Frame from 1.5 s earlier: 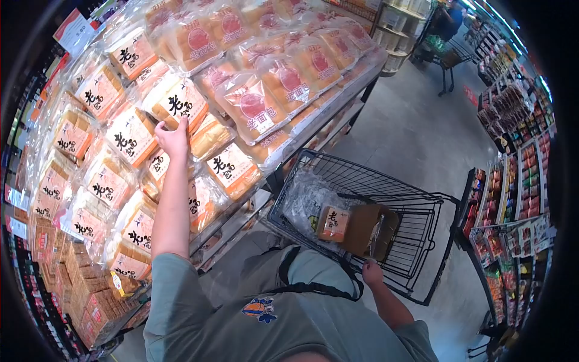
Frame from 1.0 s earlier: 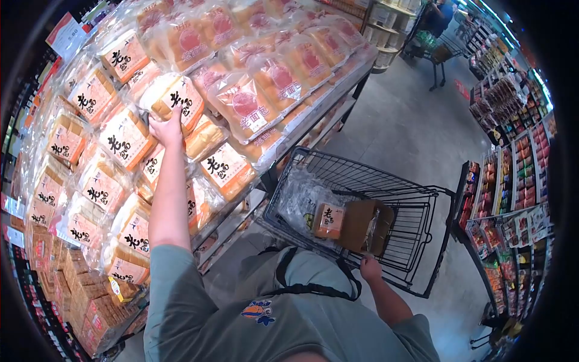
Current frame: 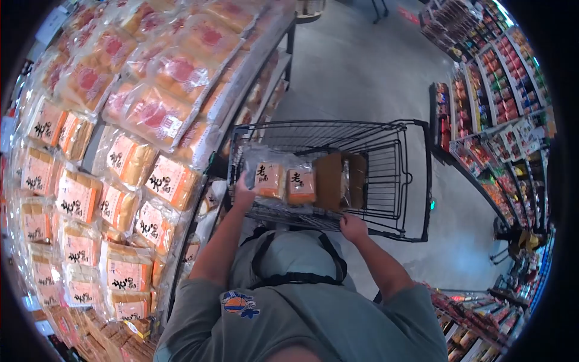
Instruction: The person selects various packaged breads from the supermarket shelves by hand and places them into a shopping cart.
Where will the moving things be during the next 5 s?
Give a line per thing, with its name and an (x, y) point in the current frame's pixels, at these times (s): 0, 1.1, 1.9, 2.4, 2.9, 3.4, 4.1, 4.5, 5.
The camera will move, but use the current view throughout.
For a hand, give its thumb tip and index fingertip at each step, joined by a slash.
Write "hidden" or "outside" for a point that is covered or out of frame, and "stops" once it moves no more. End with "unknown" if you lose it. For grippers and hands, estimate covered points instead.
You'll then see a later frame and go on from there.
orange-label bread pack: (78, 195) (73, 190) (74, 181) (258, 175) (299, 178) (290, 181) (303, 165) (306, 180) (306, 180)
left hand: (262, 186)/(245, 173) (84, 191)/(72, 200) (88, 187)/(66, 214) (258, 190)/(238, 167) (293, 178)/(281, 161) (269, 205)/(262, 187) (288, 177)/(286, 168) (279, 207)/(280, 199) (267, 204)/(270, 197)

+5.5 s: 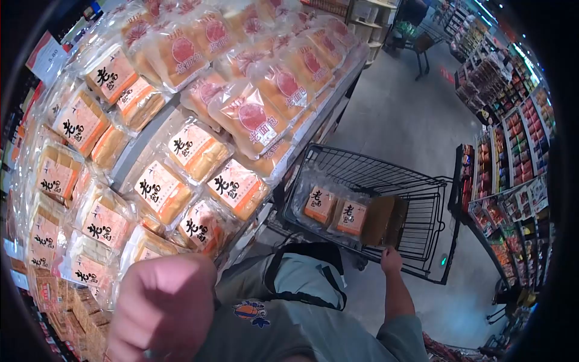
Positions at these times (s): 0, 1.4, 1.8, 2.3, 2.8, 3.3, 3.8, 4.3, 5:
orange-label bread pack: (196, 148) (187, 178) (280, 244) (315, 194) (305, 192) stops
orange-label bread pack: (162, 190) (162, 190) (162, 190) (162, 190) (162, 190) (155, 184) (230, 210) (329, 215) (321, 216)
left hand: (172, 337)/(162, 340) (200, 186)/(206, 153) (304, 258)/(316, 232) (329, 217)/(336, 208) (273, 204)/(279, 197) (189, 193)/(188, 178) (241, 240)/(238, 221) (360, 222)/(368, 217) (317, 235)/(313, 232)

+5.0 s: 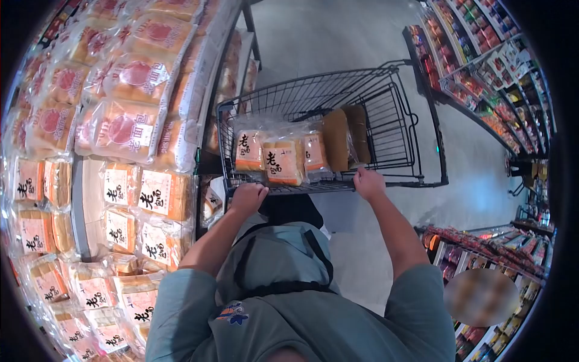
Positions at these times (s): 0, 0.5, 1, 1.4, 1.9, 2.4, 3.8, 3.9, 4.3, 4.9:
black wire shopping cart: (330, 131) (329, 137) (327, 134) (329, 125) (333, 122) (332, 120) (335, 119) (335, 120) (335, 120) (338, 115)
left hand: (267, 192)/(263, 191) (268, 189)/(264, 187) (270, 181)/(265, 180) (276, 178)/(270, 177) (277, 175)/(273, 174) (275, 167)/(270, 165) (282, 160)/(277, 157) (282, 162)/(277, 158) (285, 161)/(279, 158) (289, 156)/(283, 154)
right hand: (357, 174)/(361, 177) (353, 177)/(357, 179) (355, 166)/(359, 171) (358, 157)/(362, 162) (359, 155)/(365, 160) (353, 153)/(363, 159) (363, 157)/(366, 152) (364, 157)/(367, 153) (365, 155)/(368, 150) (368, 152)/(372, 147)

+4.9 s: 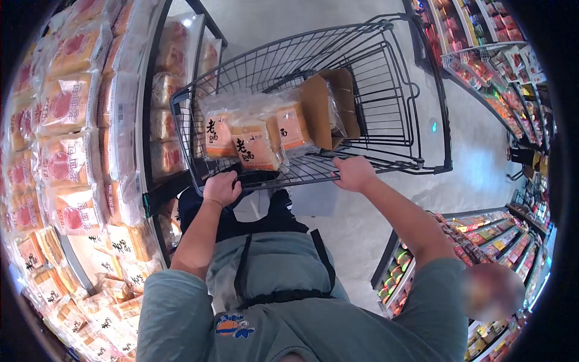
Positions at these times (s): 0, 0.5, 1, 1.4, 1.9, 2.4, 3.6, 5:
black wire shopping cart: (309, 105) (314, 104) (314, 106) (317, 104) (319, 99) (321, 97) (306, 113) (294, 114)
left hand: (239, 184)/(233, 181) (241, 182)/(236, 179) (240, 180)/(236, 178) (242, 174)/(237, 172) (242, 162)/(237, 160) (237, 153)/(230, 151) (213, 194)/(213, 187) (101, 241)/(96, 244)
right hand: (333, 178)/(342, 169) (336, 177)/(344, 166) (338, 175)/(345, 165) (340, 173)/(346, 164) (341, 165)/(349, 158) (336, 165)/(343, 159) (316, 186)/(321, 174) (316, 189)/(321, 179)

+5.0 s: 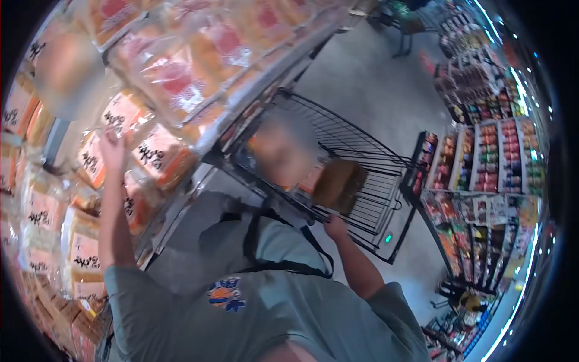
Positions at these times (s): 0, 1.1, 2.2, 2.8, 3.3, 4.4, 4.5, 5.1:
orange-label bread pack: (125, 113) (111, 112) (337, 191) (303, 132) (316, 139) (323, 141) stops
orange-label bread pack: (138, 201) (138, 201) (138, 201) (138, 201) (138, 201) (122, 198) (119, 201) (271, 201)
left hand: (122, 133)/(110, 129) (85, 117)/(74, 111) (318, 220)/(324, 209) (232, 261)/(228, 255) (196, 250)/(194, 245) (118, 205)/(117, 198) (104, 209)/(108, 205) (244, 227)/(248, 222)
right hand: (325, 224)/(329, 220) (315, 227)/(322, 224) (349, 208)/(356, 195) (317, 148)/(321, 128) (327, 162)/(337, 146) (299, 200)/(302, 194) (298, 202)/(301, 194) (304, 185)/(276, 189)

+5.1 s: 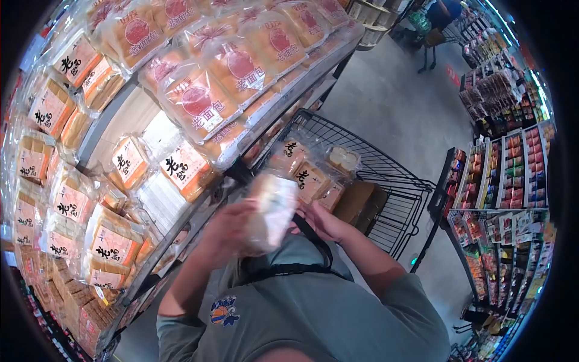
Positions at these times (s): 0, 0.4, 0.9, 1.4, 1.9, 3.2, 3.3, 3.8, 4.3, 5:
orange-label bread pack: (270, 211) (316, 183) (301, 141) stops
orange-label bread pack: (186, 169) (186, 169) (186, 169) (186, 169) (189, 169) (169, 169) (164, 176) (237, 171) (310, 176) (306, 173)
left hand: (243, 232)/(247, 227) (320, 230)/(325, 219) (213, 228)/(224, 223) (168, 187)/(168, 189) (182, 180)/(186, 182) (153, 188)/(151, 186) (148, 196)/(147, 193) (200, 188)/(201, 181) (293, 193)/(287, 177) (146, 186)/(136, 168)
right hand: (312, 200)/(287, 204) (343, 175)/(326, 177) (308, 157)/(312, 157) (316, 200)/(320, 196) (324, 218)/(326, 214) (330, 217)/(332, 214) (332, 217)/(333, 215) (326, 200)/(320, 194) (332, 179)/(331, 176) (318, 214)/(315, 214)

